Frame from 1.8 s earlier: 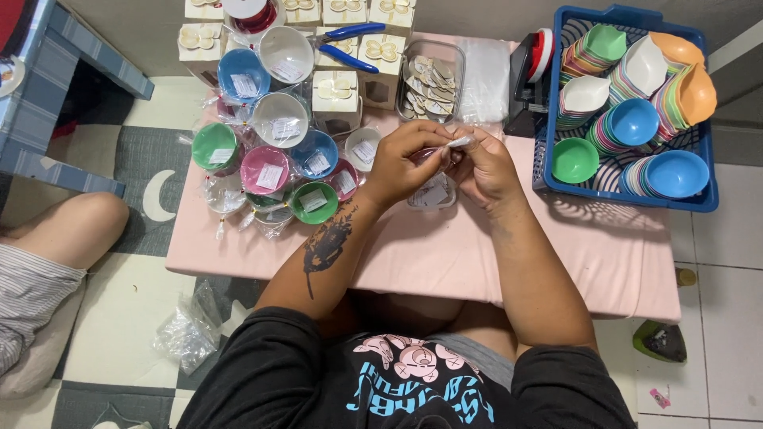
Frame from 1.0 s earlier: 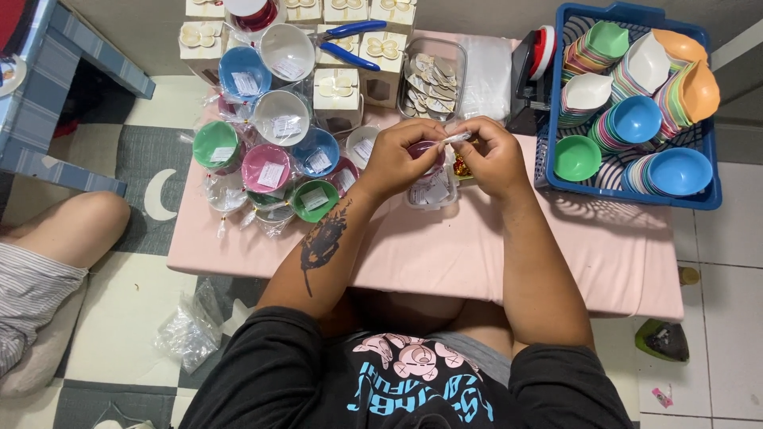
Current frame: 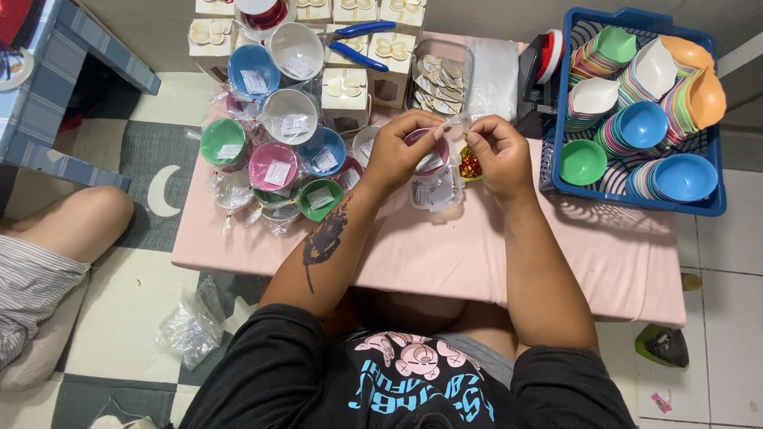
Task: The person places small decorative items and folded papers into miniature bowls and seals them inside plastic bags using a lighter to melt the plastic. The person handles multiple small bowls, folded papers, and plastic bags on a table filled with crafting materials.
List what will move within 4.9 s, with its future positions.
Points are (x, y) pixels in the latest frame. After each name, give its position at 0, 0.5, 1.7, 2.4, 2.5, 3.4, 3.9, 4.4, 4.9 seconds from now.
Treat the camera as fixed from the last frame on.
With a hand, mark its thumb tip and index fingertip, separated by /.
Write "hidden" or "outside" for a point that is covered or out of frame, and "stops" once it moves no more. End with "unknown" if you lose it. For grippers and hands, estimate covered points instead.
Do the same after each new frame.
pink bowl in clear plastic bag: (427, 151) (434, 155) (434, 157) (431, 156) (432, 155) (437, 156) (440, 160) stops
left hand: (441, 132)/(443, 130) (452, 140)/(454, 134) (449, 144)/(453, 142) (446, 143)/(450, 144) (445, 145)/(450, 143) (453, 144)/(462, 139) (450, 142)/(458, 135) stops
right hand: (470, 130)/(469, 132) (456, 136)/(463, 136) (451, 144)/(457, 145) (451, 146)/(455, 137) (451, 145)/(456, 136) (462, 137)/(461, 133) (459, 139)/(465, 136) (457, 141)/(460, 138) (462, 140)/(474, 121)

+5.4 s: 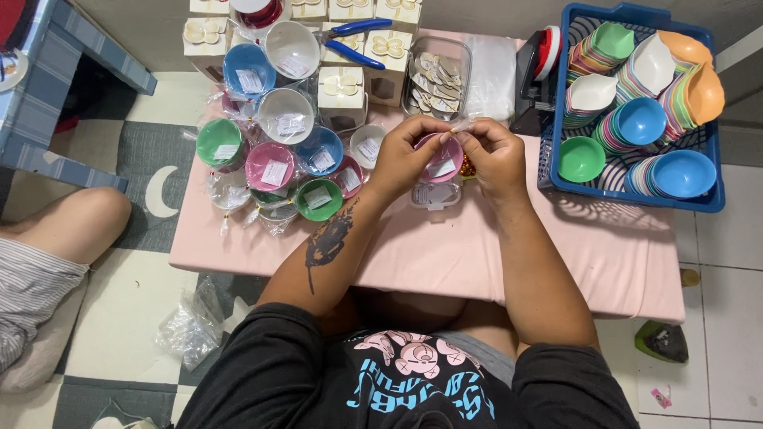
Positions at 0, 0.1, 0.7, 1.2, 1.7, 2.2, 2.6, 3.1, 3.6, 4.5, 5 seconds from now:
pink bowl in clear plastic bag: (439, 157) (438, 157) (438, 159) (436, 164) (437, 171) (437, 173) (439, 174) (434, 158) stops
left hand: (446, 134)/(448, 126) (446, 134)/(448, 125) (447, 136)/(451, 126) (448, 144)/(451, 132) (450, 155)/(455, 144) (451, 154)/(454, 148) (454, 154)/(455, 148) (443, 131)/(442, 125) stops
right hand: (458, 133)/(463, 132) (454, 133)/(460, 130) (457, 133)/(463, 130) (466, 135)/(479, 103) (460, 141)/(464, 135) (456, 141)/(460, 138) (455, 142)/(461, 139) (450, 135)/(450, 127) stops

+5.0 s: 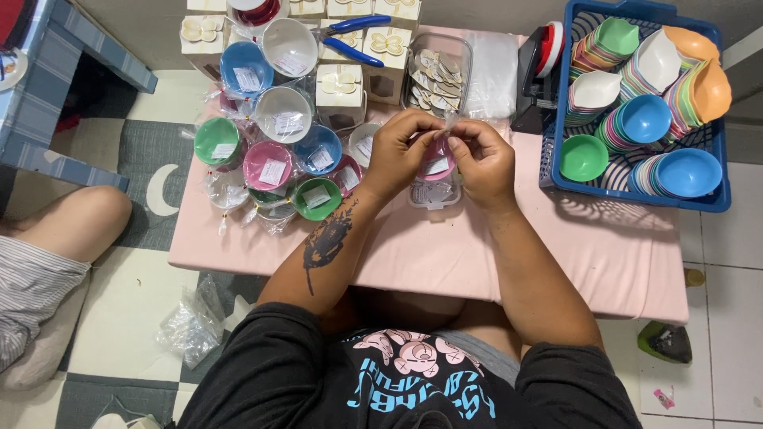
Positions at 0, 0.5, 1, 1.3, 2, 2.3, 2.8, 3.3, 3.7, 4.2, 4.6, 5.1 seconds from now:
right hand: (452, 137)/(452, 127) (450, 145)/(458, 132) (458, 134)/(459, 130) (459, 133)/(462, 128) (462, 136)/(466, 130) (457, 140)/(454, 135) (462, 135)/(462, 137) (459, 134)/(455, 133) (459, 133)/(460, 138) (456, 133)/(459, 143) stops

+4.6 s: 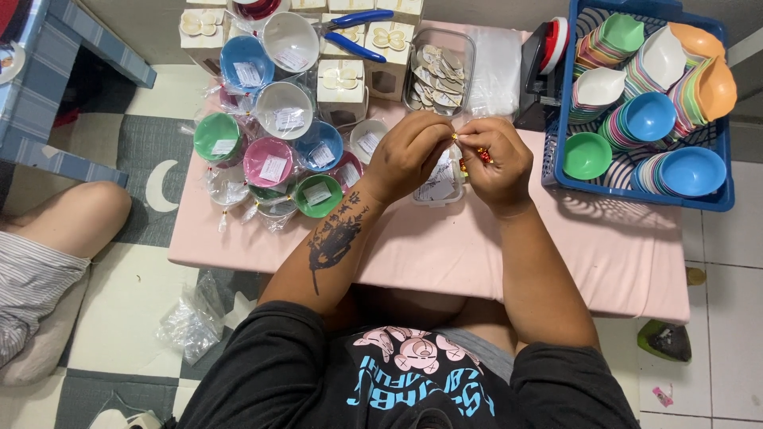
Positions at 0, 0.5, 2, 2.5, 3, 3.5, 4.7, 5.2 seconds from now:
pink bowl in clear plastic bag: (430, 150) (431, 150) (433, 150) (436, 159) (437, 161) (435, 152) (441, 145) (447, 126)
left hand: (451, 135)/(454, 133) (452, 136)/(457, 131) (452, 140)/(456, 134) (446, 137)/(451, 138) (450, 140)/(454, 132) (446, 143)/(455, 122) (450, 134)/(451, 121) (434, 120)/(435, 93)
right hand: (458, 133)/(463, 141) (459, 134)/(464, 142) (456, 136)/(464, 141) (457, 138)/(463, 146) (462, 135)/(468, 137) (459, 131)/(461, 129) (468, 131)/(472, 133) (483, 121)/(476, 130)

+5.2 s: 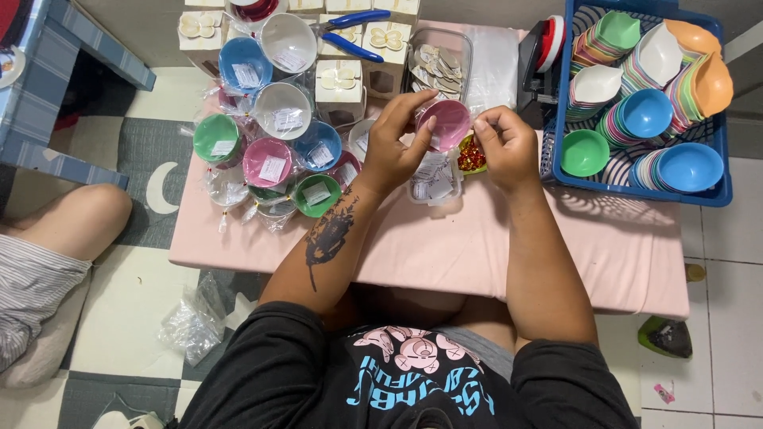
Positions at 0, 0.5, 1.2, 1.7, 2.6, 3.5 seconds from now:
pink bowl in clear plastic bag: (445, 125) (454, 112) (456, 93) (415, 95) (345, 12) (349, 11)
left hand: (432, 119)/(432, 92) (459, 146)/(416, 68) (443, 127)/(435, 88) (418, 110)/(393, 85) outside (457, 109)/(462, 109)
right hand: (480, 119)/(474, 129) (489, 119)/(488, 129) (459, 130)/(455, 138) (459, 129)/(459, 116) (448, 135)/(446, 124) (494, 140)/(486, 125)

